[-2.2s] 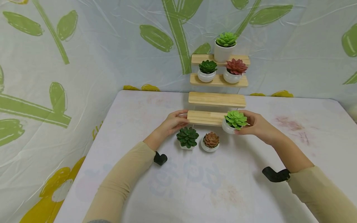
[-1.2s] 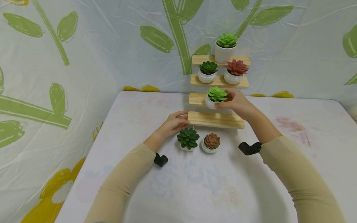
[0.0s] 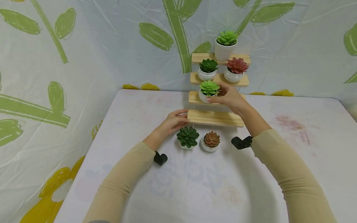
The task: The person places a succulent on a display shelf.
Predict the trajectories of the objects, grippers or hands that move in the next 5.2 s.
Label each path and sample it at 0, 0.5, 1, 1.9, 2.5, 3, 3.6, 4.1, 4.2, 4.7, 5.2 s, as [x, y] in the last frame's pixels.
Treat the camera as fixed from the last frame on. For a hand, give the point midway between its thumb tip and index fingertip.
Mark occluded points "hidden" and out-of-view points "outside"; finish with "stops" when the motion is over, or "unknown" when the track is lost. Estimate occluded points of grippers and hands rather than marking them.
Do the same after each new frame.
brown succulent in round white pot: [211, 141] [211, 141] [211, 141] [211, 141] [211, 141] [214, 141] [220, 136] [228, 124] [230, 122] [237, 108] [238, 100]
right hand: [215, 92] [223, 91] [233, 105] [221, 140] [215, 143] [219, 142] [224, 138] [232, 124] [234, 122] [241, 108] [242, 98]

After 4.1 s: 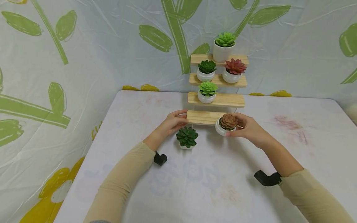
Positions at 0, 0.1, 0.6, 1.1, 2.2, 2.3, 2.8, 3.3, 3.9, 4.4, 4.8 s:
brown succulent in round white pot: [226, 125] [229, 122] [236, 108] [236, 101] [234, 95] stops
right hand: [231, 124] [233, 122] [239, 108] [240, 99] [238, 94] [238, 93] [238, 92] [244, 93] [250, 101] [244, 112] [228, 127]

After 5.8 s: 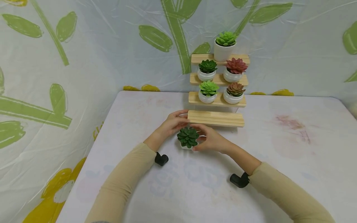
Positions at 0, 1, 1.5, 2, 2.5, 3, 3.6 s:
dark green succulent in square white pot: [188, 138] [188, 138] [189, 138] [193, 137] [202, 132] [214, 121] [220, 113]
right hand: [196, 137] [196, 140] [196, 141] [202, 139] [211, 134] [222, 124] [228, 115]

